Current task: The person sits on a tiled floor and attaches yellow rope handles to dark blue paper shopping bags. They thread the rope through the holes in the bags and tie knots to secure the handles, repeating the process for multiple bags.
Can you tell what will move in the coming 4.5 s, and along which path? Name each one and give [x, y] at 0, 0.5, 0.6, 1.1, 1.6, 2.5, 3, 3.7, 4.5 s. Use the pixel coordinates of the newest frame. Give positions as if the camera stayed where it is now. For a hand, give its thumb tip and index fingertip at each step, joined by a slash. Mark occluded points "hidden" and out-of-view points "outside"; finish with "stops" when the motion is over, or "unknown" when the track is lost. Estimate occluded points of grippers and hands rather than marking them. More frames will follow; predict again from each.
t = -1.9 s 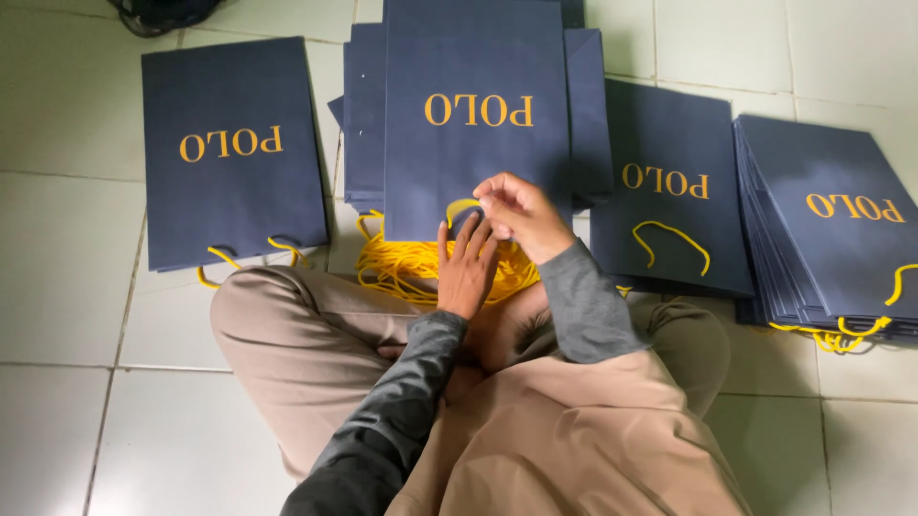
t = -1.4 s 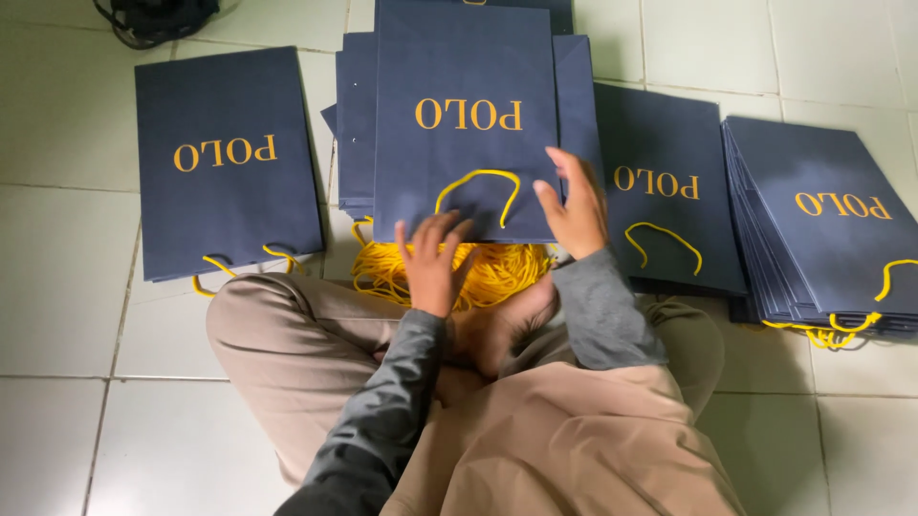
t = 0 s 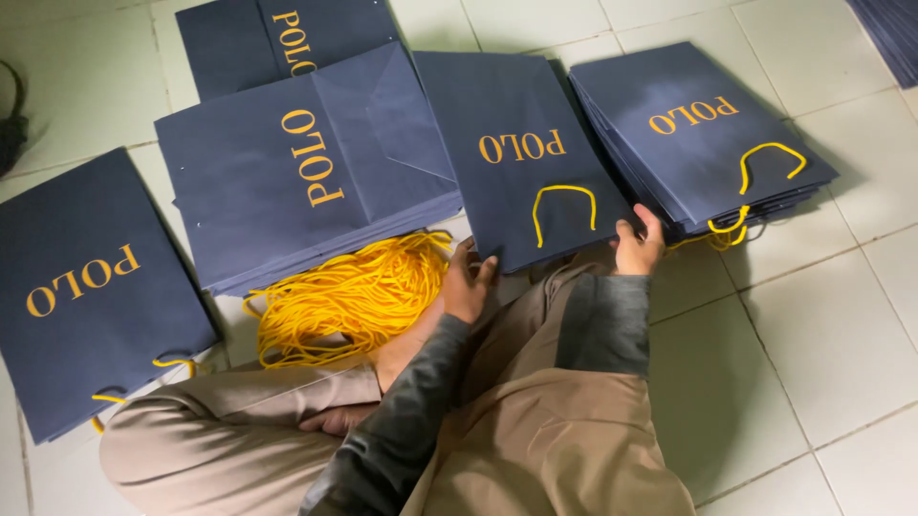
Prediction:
dark blue POLO paper bag with folded base: [308, 161] [308, 161] [308, 161] [308, 161] [308, 161] [323, 173] [325, 165] [295, 176] [295, 176]
yellow rope handle: hidden hidden hidden hidden hidden hidden hidden [365, 329] [444, 274]
left hand: [493, 258]/[477, 236] [509, 253]/[482, 230] [496, 253]/[473, 229] [362, 295]/[344, 279] [212, 281]/[185, 280] [371, 305]/[358, 310] [325, 307]/[315, 297] [385, 325]/[374, 319] [358, 338]/[351, 330]
right hand: [620, 218]/[638, 203] [606, 212]/[638, 202] [608, 213]/[639, 202] [573, 208]/[570, 193] [371, 283]/[348, 256] [374, 269]/[400, 225] [441, 215]/[446, 183] [375, 330]/[365, 312] [388, 329]/[376, 303]

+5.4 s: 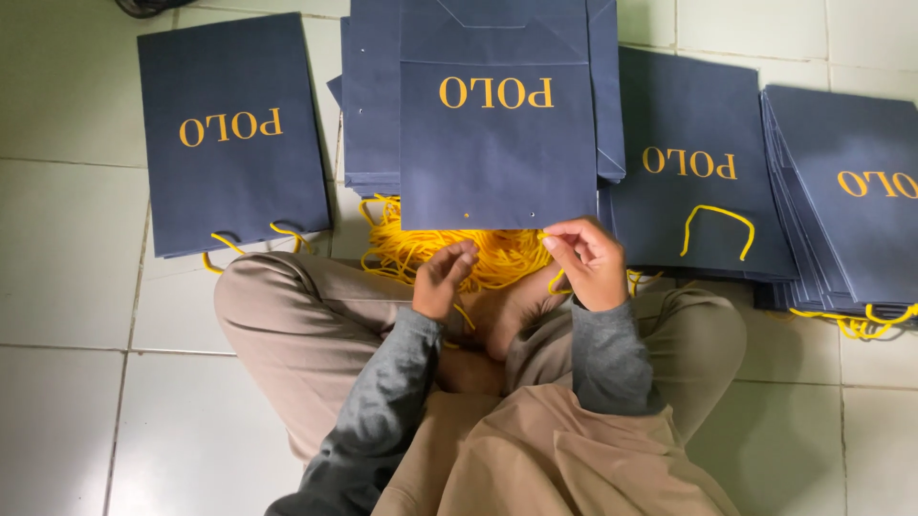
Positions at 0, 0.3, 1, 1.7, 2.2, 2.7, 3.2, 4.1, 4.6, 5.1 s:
dark blue POLO paper bag with folded base: [496, 96] [496, 96] [484, 98] [479, 104] [481, 105] [479, 104] [484, 99] [498, 83] [494, 88] [484, 100]
yellow rope handle: [555, 272] [553, 276] [496, 207] [474, 225] [471, 217] [468, 210] [465, 204] [512, 199] [507, 179] [482, 154]
left hand: [472, 254]/[472, 245] [469, 238]/[471, 230] [467, 223]/[466, 217] [471, 227]/[465, 217] [470, 229]/[466, 219] [456, 217]/[457, 211] [439, 213]/[440, 212] [502, 230]/[504, 221] [502, 215]/[503, 219] [497, 225]/[497, 228]
right hand: [540, 246]/[544, 234] [534, 237]/[534, 225] [478, 205]/[471, 201] [468, 210]/[458, 212] [469, 207]/[470, 207] [465, 206]/[447, 202] [469, 216]/[451, 165] [575, 216]/[569, 207] [546, 208]/[549, 195] [514, 217]/[510, 177]

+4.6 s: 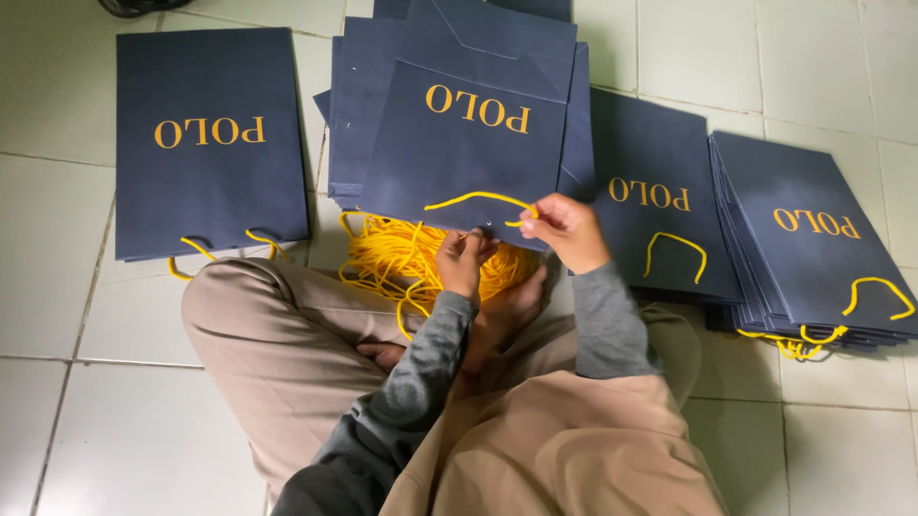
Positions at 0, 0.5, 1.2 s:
yellow rope handle: [488, 195] [465, 171] [454, 160]
right hand: [524, 224]/[526, 212] [494, 231]/[491, 193] [487, 226]/[478, 190]

